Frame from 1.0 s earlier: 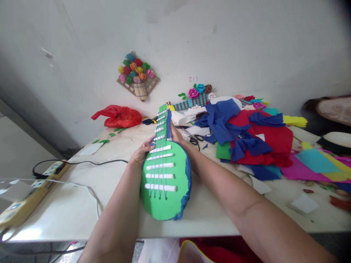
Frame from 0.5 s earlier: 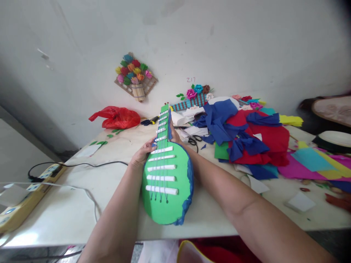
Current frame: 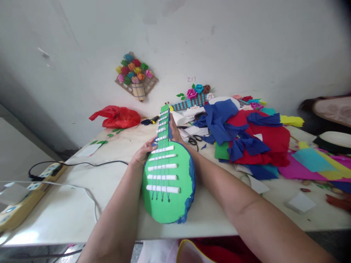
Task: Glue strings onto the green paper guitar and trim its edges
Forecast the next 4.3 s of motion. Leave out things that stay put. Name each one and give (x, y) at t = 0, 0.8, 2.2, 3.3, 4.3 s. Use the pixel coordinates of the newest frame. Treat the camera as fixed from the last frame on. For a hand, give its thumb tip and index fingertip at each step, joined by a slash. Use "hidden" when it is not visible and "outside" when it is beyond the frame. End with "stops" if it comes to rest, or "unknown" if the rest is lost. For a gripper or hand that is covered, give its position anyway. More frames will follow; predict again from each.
green paper guitar: (167, 174) (167, 173) (161, 168) (160, 165) (158, 164)
left hand: (157, 149)/(161, 135) (157, 148)/(161, 136) (151, 146)/(155, 134) (149, 146)/(152, 134) (148, 146)/(151, 135)

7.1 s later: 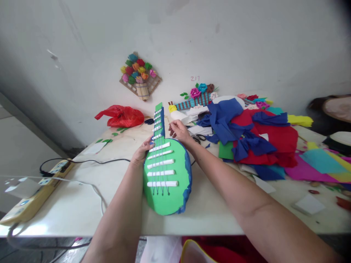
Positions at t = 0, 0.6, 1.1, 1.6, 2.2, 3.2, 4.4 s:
right hand: (170, 124)/(170, 126) (169, 129)/(163, 120) (167, 131)/(161, 123) (164, 134)/(159, 126) (168, 131)/(163, 122) (175, 122)/(182, 105) (176, 126)/(172, 109)

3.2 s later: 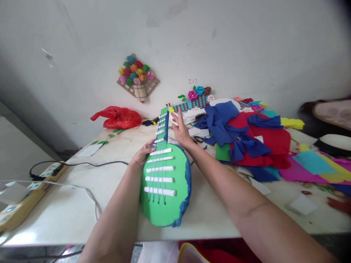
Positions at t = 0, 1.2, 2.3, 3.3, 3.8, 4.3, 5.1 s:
green paper guitar: (164, 175) (165, 175) (162, 170) (165, 177) (165, 150) (155, 138) (150, 135)
left hand: (155, 150)/(160, 137) (156, 150)/(160, 138) (154, 149)/(157, 135) (159, 150)/(163, 137) (148, 142)/(148, 132) (137, 141)/(136, 135) (132, 141)/(128, 135)
right hand: (173, 124)/(179, 108) (173, 128)/(170, 111) (170, 133)/(164, 119) (178, 130)/(174, 113) unknown

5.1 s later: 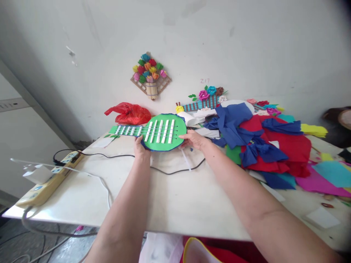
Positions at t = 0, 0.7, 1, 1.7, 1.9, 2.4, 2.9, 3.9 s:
green paper guitar: (160, 131) (163, 125) (162, 120) (162, 121) (163, 122) (164, 125) (159, 134) (153, 135)
left hand: (143, 136)/(139, 131) (152, 131)/(159, 134) (165, 136)/(168, 138) (162, 139)/(164, 140) (162, 139)/(164, 142) (159, 138)/(159, 138) (153, 141)/(152, 141) (142, 141)/(136, 141)
right hand: (179, 137)/(178, 136) (180, 132)/(180, 130) (177, 131)/(179, 127) (184, 126)/(183, 129) (182, 129)/(183, 131) (176, 131)/(179, 135) (184, 128)/(182, 133) (181, 130)/(182, 136)

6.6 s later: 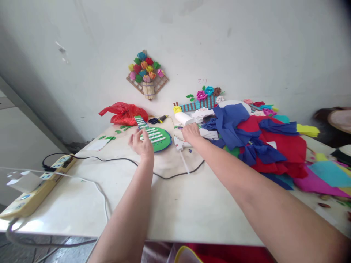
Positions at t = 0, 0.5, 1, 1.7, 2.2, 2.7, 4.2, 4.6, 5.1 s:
green paper guitar: (154, 137) (153, 136) (152, 136) (151, 135) (147, 129) (163, 124) (142, 120) (128, 114) (109, 110)
white hot glue gun: (180, 144) (180, 144) (180, 144) (180, 144) (180, 144) (180, 144) (181, 144) (160, 138) (134, 139)
right hand: (183, 132)/(182, 133) (185, 133)/(186, 135) (187, 135)/(187, 136) (187, 140)/(185, 138) (185, 137)/(184, 137) unknown

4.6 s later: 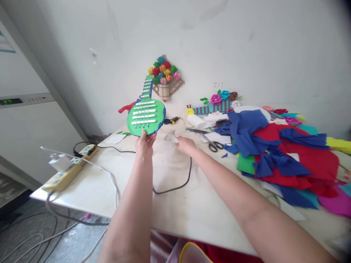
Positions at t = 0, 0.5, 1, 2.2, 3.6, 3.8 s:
green paper guitar: (146, 113) (130, 108) (152, 108) (177, 133) (183, 135) (184, 136)
white hot glue gun: (172, 138) (148, 137) hidden (142, 139) stops
black-handled scissors: (214, 145) (214, 145) (214, 145) (209, 144) (201, 139) (201, 138)
left hand: (144, 130)/(147, 131) (129, 125)/(132, 126) (146, 123)/(147, 126) (166, 141)/(166, 142) (164, 141)/(165, 141) (163, 140)/(165, 140)
right hand: (176, 144)/(178, 142) (148, 142)/(150, 139) (144, 142)/(143, 142) (212, 144)/(215, 142) (197, 134)/(202, 133) (196, 136)/(197, 137)

